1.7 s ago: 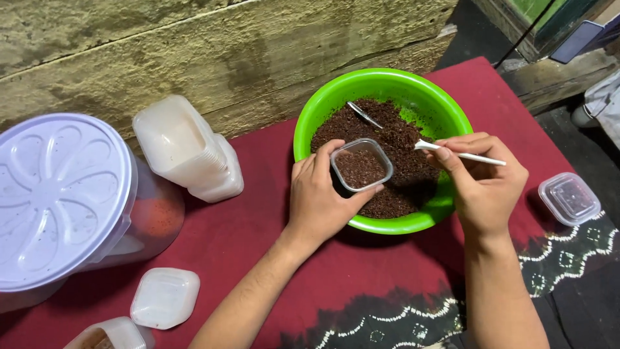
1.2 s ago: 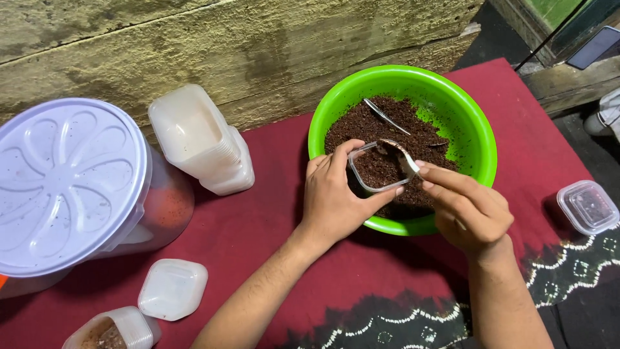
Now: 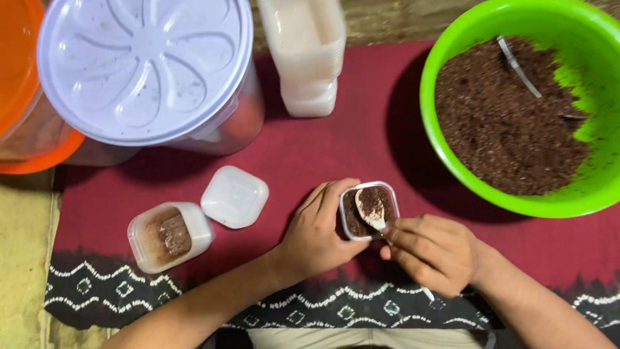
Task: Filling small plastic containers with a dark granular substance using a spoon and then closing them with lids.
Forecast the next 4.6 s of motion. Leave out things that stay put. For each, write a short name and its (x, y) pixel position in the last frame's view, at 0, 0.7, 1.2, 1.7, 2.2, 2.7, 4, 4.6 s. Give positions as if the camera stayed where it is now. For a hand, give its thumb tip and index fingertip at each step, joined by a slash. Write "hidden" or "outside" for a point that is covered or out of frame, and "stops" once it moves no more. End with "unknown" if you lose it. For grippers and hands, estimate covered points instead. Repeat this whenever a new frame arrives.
white plastic spoon: (387, 235) (377, 230) (379, 238) (373, 241) (382, 240) (377, 229) (382, 236) (379, 229)
left hand: (366, 228)/(357, 185) (367, 228)/(355, 184) (359, 239)/(360, 189) (362, 234)/(363, 190) (367, 236)/(364, 189) (352, 237)/(363, 184) (345, 230)/(362, 181) (343, 227)/(362, 179)
right hand: (383, 256)/(397, 253) (375, 249)/(385, 255) (375, 255)/(395, 263) (378, 259)/(381, 256) (384, 253)/(401, 263) (381, 245)/(396, 250) (381, 256)/(407, 263) (382, 246)/(395, 253)

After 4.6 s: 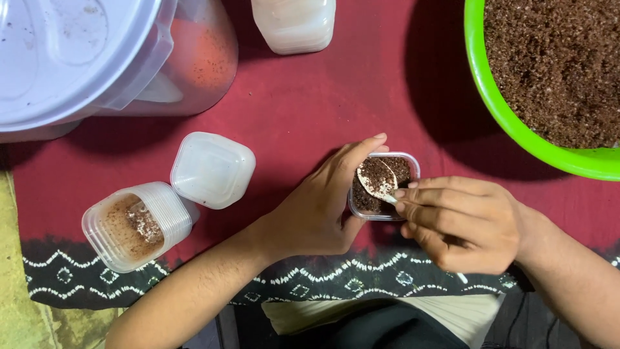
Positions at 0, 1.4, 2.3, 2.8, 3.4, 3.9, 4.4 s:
white plastic spoon: (401, 206) (399, 219) (417, 201) (415, 200) (416, 195) (428, 197) (424, 199)
left hand: (354, 201)/(378, 142) (355, 208)/(380, 141) (361, 204)/(380, 141) (364, 207)/(382, 140) (360, 206)/(381, 142) (363, 207)/(382, 143) (368, 209)/(386, 143)
right hand: (405, 229)/(422, 235) (403, 241)/(436, 244) (443, 213)/(440, 215) (447, 224)/(442, 219) (438, 213)/(442, 215) (452, 213)/(457, 215) (445, 225)/(445, 218)

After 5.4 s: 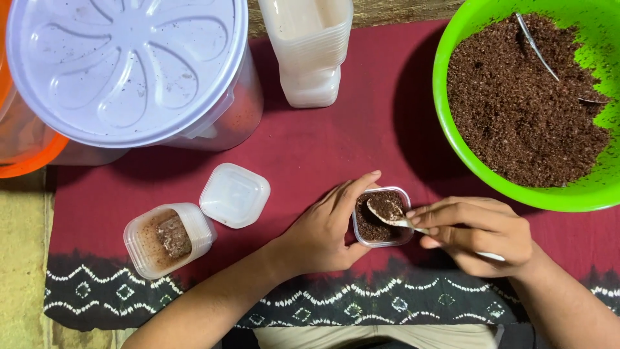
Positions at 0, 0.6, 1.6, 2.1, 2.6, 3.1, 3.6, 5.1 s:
small clear square plastic container: (382, 216) (383, 217) (385, 217) (383, 217) (425, 195) (603, 70) (589, 73) (597, 75)
white plastic spoon: (418, 228) (419, 232) (467, 238) outside outside outside outside outside
left hand: (380, 239)/(376, 177) (382, 237)/(376, 176) (379, 243)/(374, 175) (385, 245)/(371, 172) (442, 236)/(414, 155) (611, 117)/(592, 26) (603, 117)/(573, 32) (615, 118)/(583, 30)
right hand: (422, 243)/(437, 238) (421, 249)/(444, 251) (465, 257)/(473, 252) outside outside outside (618, 125)/(609, 129) outside

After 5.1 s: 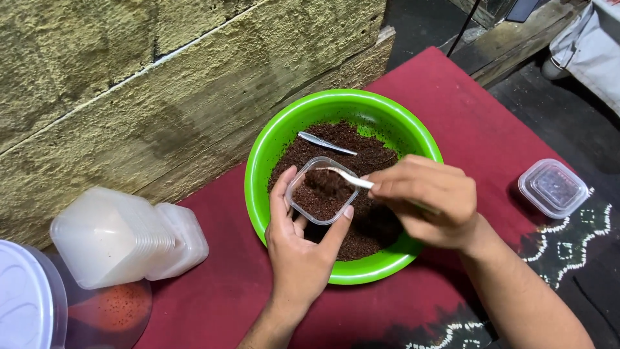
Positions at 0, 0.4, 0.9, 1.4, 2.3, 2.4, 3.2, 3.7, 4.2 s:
small clear square plastic container: (322, 191) (323, 192) (325, 193) (334, 201) (338, 202) (339, 201) (340, 202) (340, 202) (333, 198)
white plastic spoon: (366, 184) (365, 190) (387, 176) (398, 186) (382, 192) (381, 184) (378, 186) (385, 187) (409, 171)
left hand: (349, 212)/(296, 169) (348, 214)/(297, 169) (349, 216)/(298, 170) (358, 228)/(311, 174) (360, 228)/(317, 175) (361, 229)/(317, 175) (363, 229)/(318, 174) (362, 227)/(318, 175) (356, 223)/(312, 173)
right hand: (381, 199)/(375, 193) (395, 200)/(379, 199) (398, 177)/(401, 171) (408, 185)/(413, 182) (390, 192)/(391, 191) (389, 183)/(393, 184) (384, 187)/(388, 186) (392, 188)/(395, 188) (419, 175)/(427, 171)

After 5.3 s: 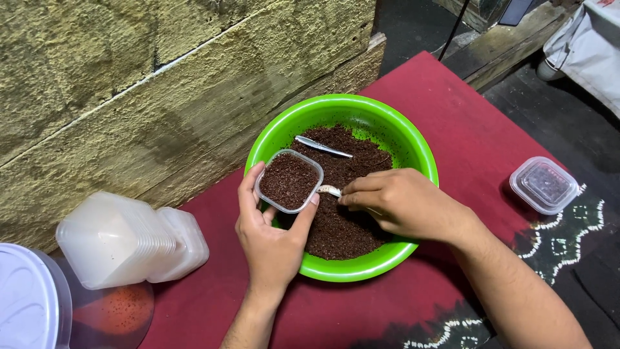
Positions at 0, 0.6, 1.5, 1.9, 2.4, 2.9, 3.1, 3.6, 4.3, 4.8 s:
small clear square plastic container: (289, 181) (291, 182) (293, 225) outside outside outside outside outside outside outside
white plastic spoon: (339, 194) (362, 213) (364, 178) (356, 187) (295, 296) (270, 302) (273, 309) (267, 326) (360, 236) (353, 234)
left hand: (315, 198)/(267, 164) (316, 199)/(267, 164) (322, 249)/(258, 201) outside/(238, 330) outside/(213, 339) outside/(203, 342) outside/(202, 342) outside/(206, 339) outside/(223, 348) outside
right hand: (381, 213)/(340, 201) (360, 221)/(355, 226) (358, 187)/(351, 186) (375, 190)/(350, 202) (292, 318)/(287, 313) (260, 314)/(260, 315) (264, 319)/(263, 320) (257, 342)/(258, 337) (354, 254)/(359, 246) outside

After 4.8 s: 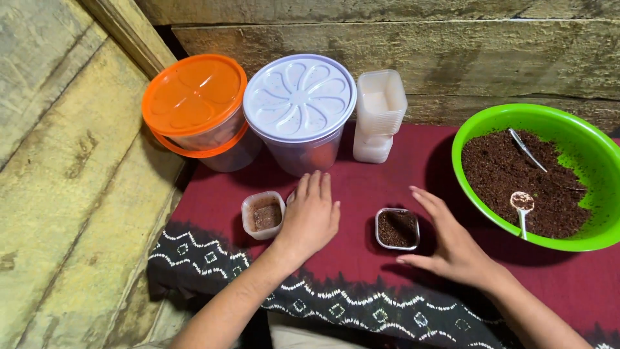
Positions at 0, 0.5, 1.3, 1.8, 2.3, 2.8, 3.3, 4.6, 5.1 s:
small clear square plastic container: (397, 229) (401, 228) (406, 224) (403, 224) (404, 219) (404, 218) (405, 217) (458, 91) (500, 90)
clear square plastic lid: (292, 199) (324, 196) (407, 221) (403, 221) (404, 217) (404, 216) (405, 215) (462, 80) (512, 73)
left hand: (338, 202)/(325, 174) (332, 200)/(321, 169) (399, 244)/(389, 217) (397, 239)/(398, 216) (397, 238)/(399, 215) (395, 236)/(394, 215) (390, 231)/(397, 213) (401, 80)/(424, 43) (330, 68)/(334, 30)
right hand: (400, 264)/(412, 193) (400, 252)/(409, 185) (401, 258)/(405, 193) (402, 247)/(405, 224) (403, 242)/(404, 218) (403, 238)/(404, 216) (403, 241)/(406, 207) (465, 83)/(466, 53) (530, 85)/(540, 58)

